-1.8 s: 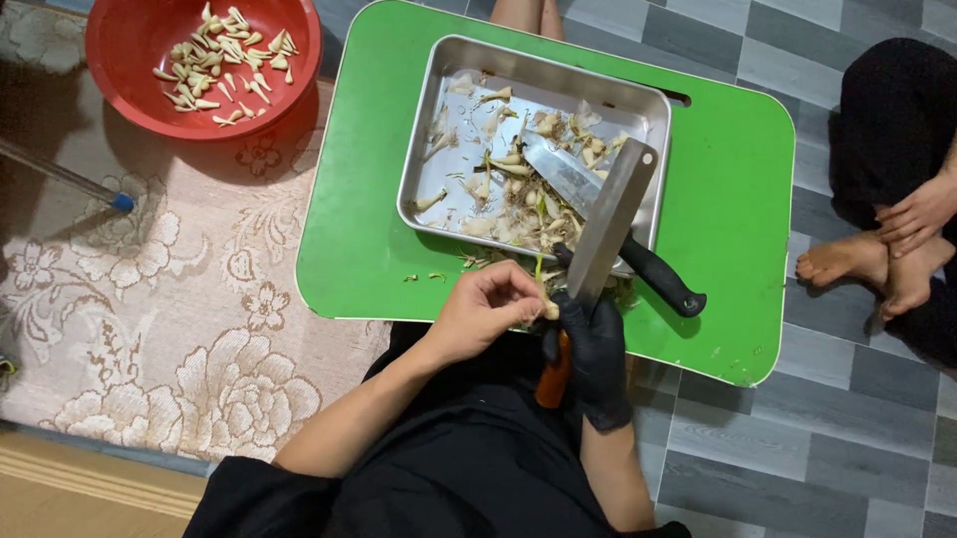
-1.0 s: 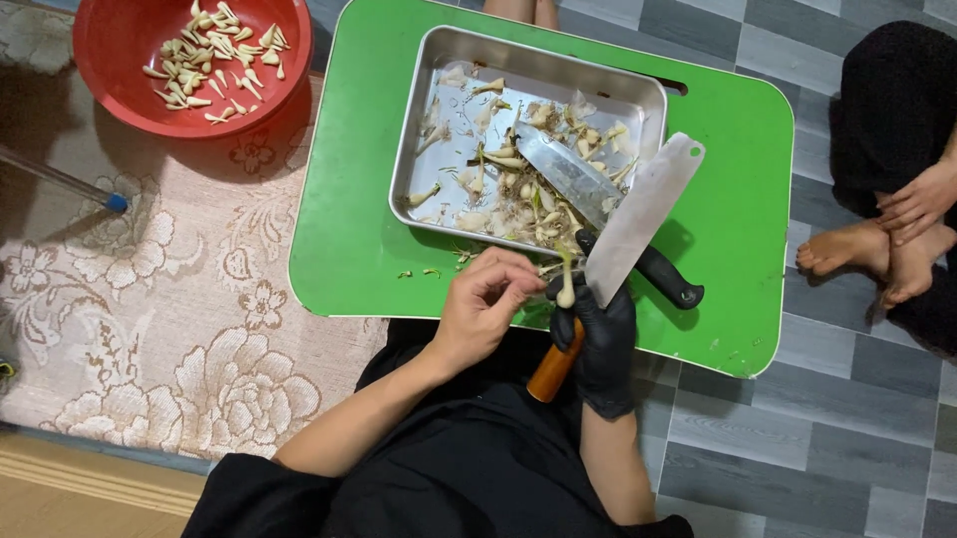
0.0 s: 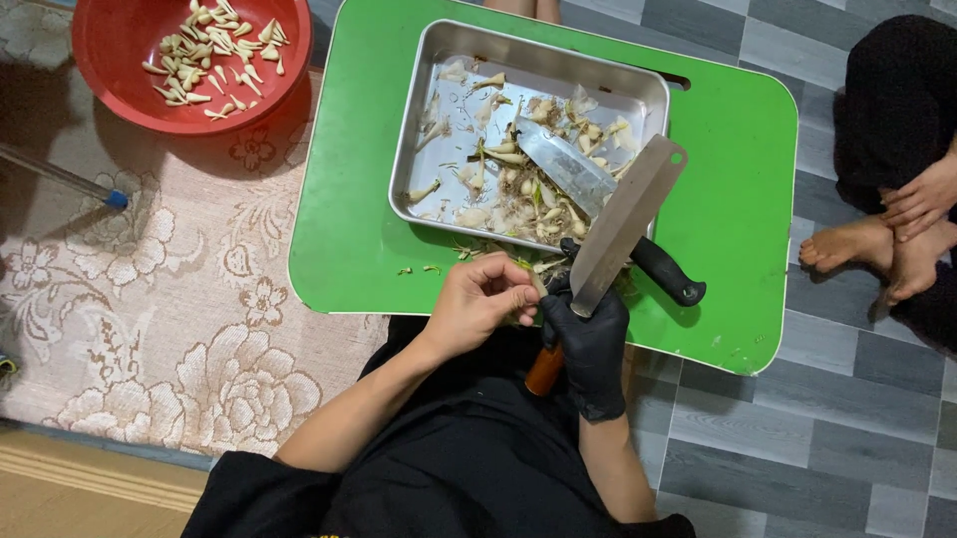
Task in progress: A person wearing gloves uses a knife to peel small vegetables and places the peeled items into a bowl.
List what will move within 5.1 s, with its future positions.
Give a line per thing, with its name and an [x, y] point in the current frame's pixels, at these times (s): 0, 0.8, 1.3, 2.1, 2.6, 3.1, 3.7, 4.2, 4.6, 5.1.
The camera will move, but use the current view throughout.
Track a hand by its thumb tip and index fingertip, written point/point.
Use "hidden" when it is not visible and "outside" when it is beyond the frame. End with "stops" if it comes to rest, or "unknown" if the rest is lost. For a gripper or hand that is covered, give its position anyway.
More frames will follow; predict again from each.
cleaver with orange wooden handle: [615, 247] [640, 250] [631, 243] [692, 254] [692, 276] [680, 302] [620, 272] [641, 281] [637, 291] [491, 343]
small white bulb with green stem: [538, 287] [548, 283] [543, 287] [578, 294] [558, 304] [543, 298] [542, 302] [538, 312] [544, 301] [521, 304]
left hand: [539, 291]/[533, 287] [550, 308]/[539, 296] [548, 302]/[538, 299] [484, 260]/[476, 248] [543, 309]/[544, 303] [521, 273]/[516, 274] [521, 283]/[527, 278] [523, 267]/[522, 260] [548, 315]/[546, 301] [521, 313]/[527, 296]
right hand: [542, 295]/[551, 299] [556, 282]/[565, 286] [550, 282]/[557, 280] [601, 277]/[597, 262] [568, 302]/[568, 305] [564, 325]/[577, 315] [610, 310]/[552, 318] [544, 320]/[552, 326] [530, 304]/[561, 299] [534, 372]/[543, 298]

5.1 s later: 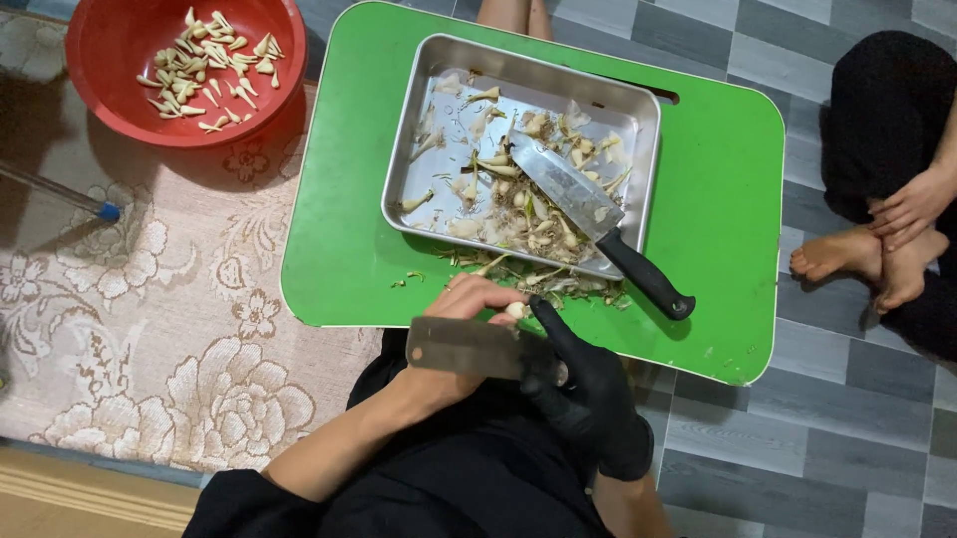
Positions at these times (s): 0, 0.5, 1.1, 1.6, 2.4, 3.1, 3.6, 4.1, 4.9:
cleaver with orange wooden handle: [486, 350] [488, 336] [499, 326] [509, 325] [534, 303] [500, 320] [487, 314] [500, 328] [540, 294]
left hand: [516, 320]/[522, 303] [503, 328]/[519, 304] [494, 322]/[516, 311] [501, 302]/[519, 313] [506, 308]/[512, 300] [506, 309]/[501, 289] [492, 297]/[504, 310] [506, 300]/[506, 294] [504, 304]/[503, 300]
right hand: [529, 379]/[537, 305] [522, 375]/[535, 306] [527, 372]/[534, 314] [540, 364]/[543, 295] [553, 341]/[549, 290] [533, 360]/[538, 289] [518, 357]/[518, 308] [537, 359]/[536, 295] [557, 333]/[550, 285]

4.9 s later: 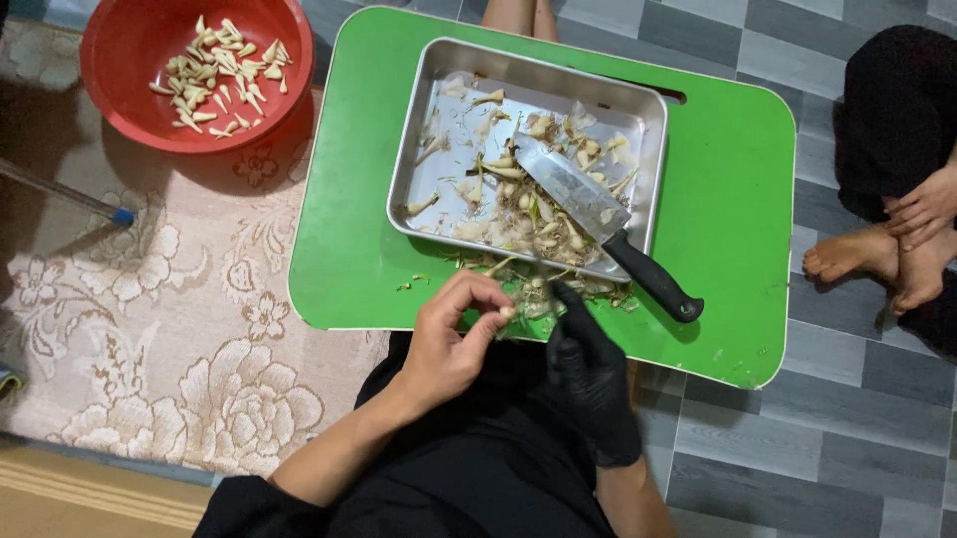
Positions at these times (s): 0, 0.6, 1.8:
cleaver with orange wooden handle: [547, 299] [499, 310] [419, 302]
small white bulb with green stem: [505, 311] [478, 306] [391, 278]
left hand: [510, 309]/[509, 306] [477, 309]/[479, 290] [384, 295]/[388, 272]
right hand: [563, 338]/[557, 289] [521, 361]/[515, 297] [479, 396]/[442, 324]

